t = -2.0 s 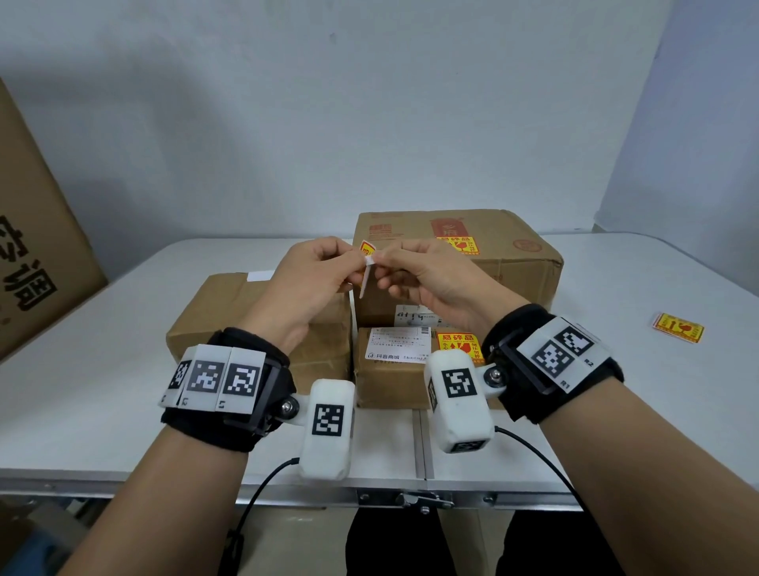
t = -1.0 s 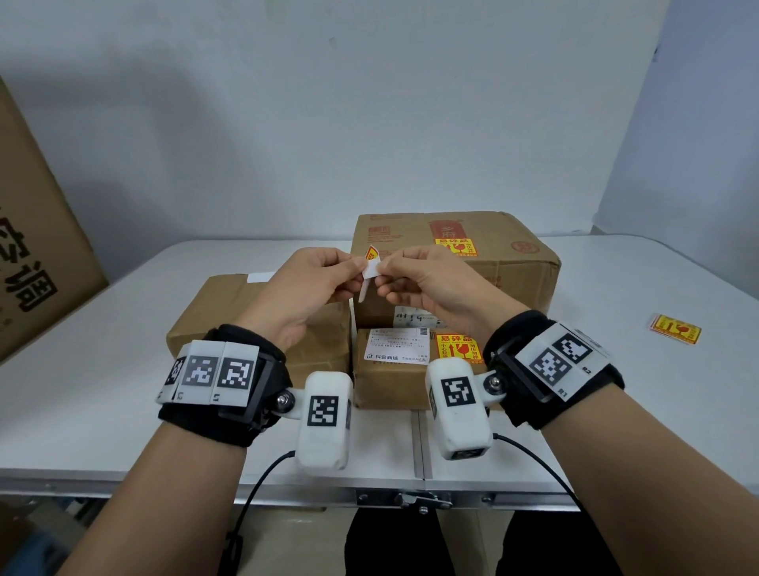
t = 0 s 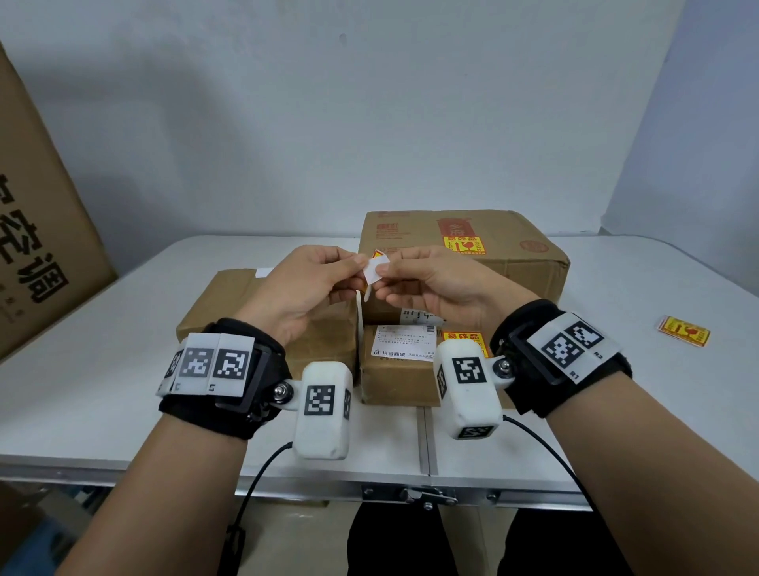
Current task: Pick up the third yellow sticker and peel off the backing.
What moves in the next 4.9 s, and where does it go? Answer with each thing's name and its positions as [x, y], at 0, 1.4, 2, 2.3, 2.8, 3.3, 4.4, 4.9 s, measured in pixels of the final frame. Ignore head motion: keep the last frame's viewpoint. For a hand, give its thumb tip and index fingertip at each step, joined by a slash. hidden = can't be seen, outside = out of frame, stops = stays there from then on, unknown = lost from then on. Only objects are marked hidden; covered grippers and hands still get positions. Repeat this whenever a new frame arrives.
yellow sticker with red print: [376, 261] [377, 255] [374, 263] [372, 271] [371, 266] [364, 271] [354, 272] [346, 262]
white sticker backing paper: [374, 272] [379, 255] [378, 267] [375, 276] [377, 281] [371, 279] [379, 283] [392, 281]
left hand: [365, 258]/[371, 266] [370, 261]/[373, 262] [367, 264]/[369, 267] [361, 271]/[363, 273] [377, 266]/[375, 271] [359, 271]/[360, 267] [343, 268]/[339, 267] [332, 258]/[325, 259]
right hand: [378, 270]/[373, 273] [369, 261]/[371, 277] [376, 273]/[374, 275] [377, 282]/[377, 283] [377, 262]/[370, 273] [376, 277]/[378, 282] [389, 285]/[399, 289] [406, 284]/[409, 289]

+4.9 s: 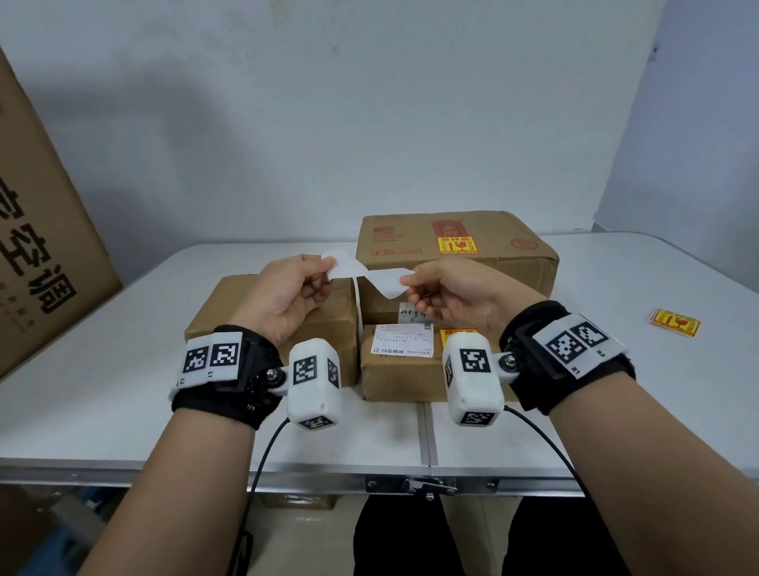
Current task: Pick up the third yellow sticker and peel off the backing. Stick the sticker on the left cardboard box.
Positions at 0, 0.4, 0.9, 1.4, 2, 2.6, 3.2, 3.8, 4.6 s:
yellow sticker with red print: [344, 265] [338, 262] [342, 261] [320, 265] [294, 269] [275, 277] [287, 283] stops
white sticker backing paper: [389, 281] [392, 310] [429, 301] hidden hidden hidden hidden hidden hidden
left hand: [331, 261]/[324, 262] [326, 257]/[322, 260] [330, 257]/[332, 261] [314, 230]/[305, 240] [289, 274]/[285, 273] [273, 295]/[283, 285] [277, 287]/[287, 286] [273, 291]/[286, 295] [270, 296]/[280, 300]
right hand: [402, 284]/[405, 289] [404, 294]/[406, 307] [436, 282]/[432, 295] [319, 218]/[328, 234] [303, 260]/[297, 262] [299, 271]/[286, 269] [300, 282]/[282, 280] [309, 278]/[285, 281] [315, 278]/[295, 276]

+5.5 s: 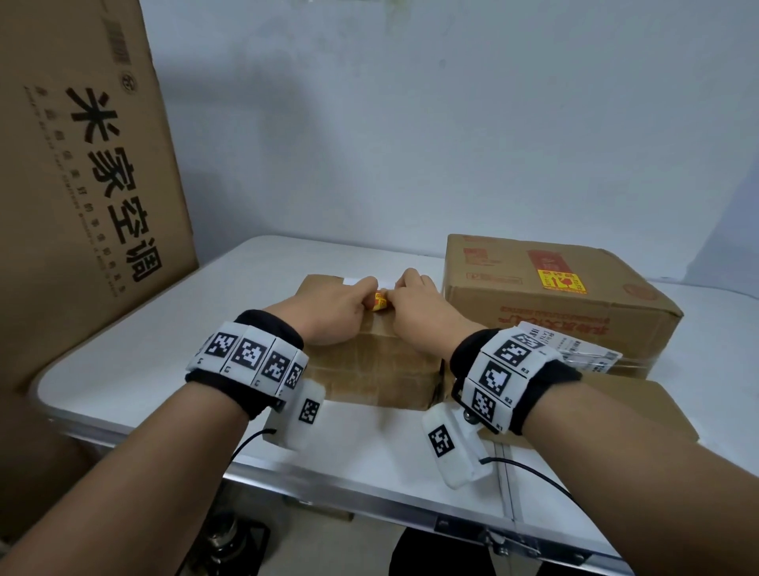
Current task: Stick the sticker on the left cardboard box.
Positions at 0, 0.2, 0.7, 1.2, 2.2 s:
left hand: [355, 304]/[365, 307] [362, 307]/[362, 308] [369, 343]/[363, 307] [372, 343]/[369, 308] [372, 343]/[335, 323]
right hand: [404, 306]/[389, 305] [402, 306]/[385, 303] [399, 312]/[373, 300] [395, 321]/[375, 321] [408, 316]/[390, 328]

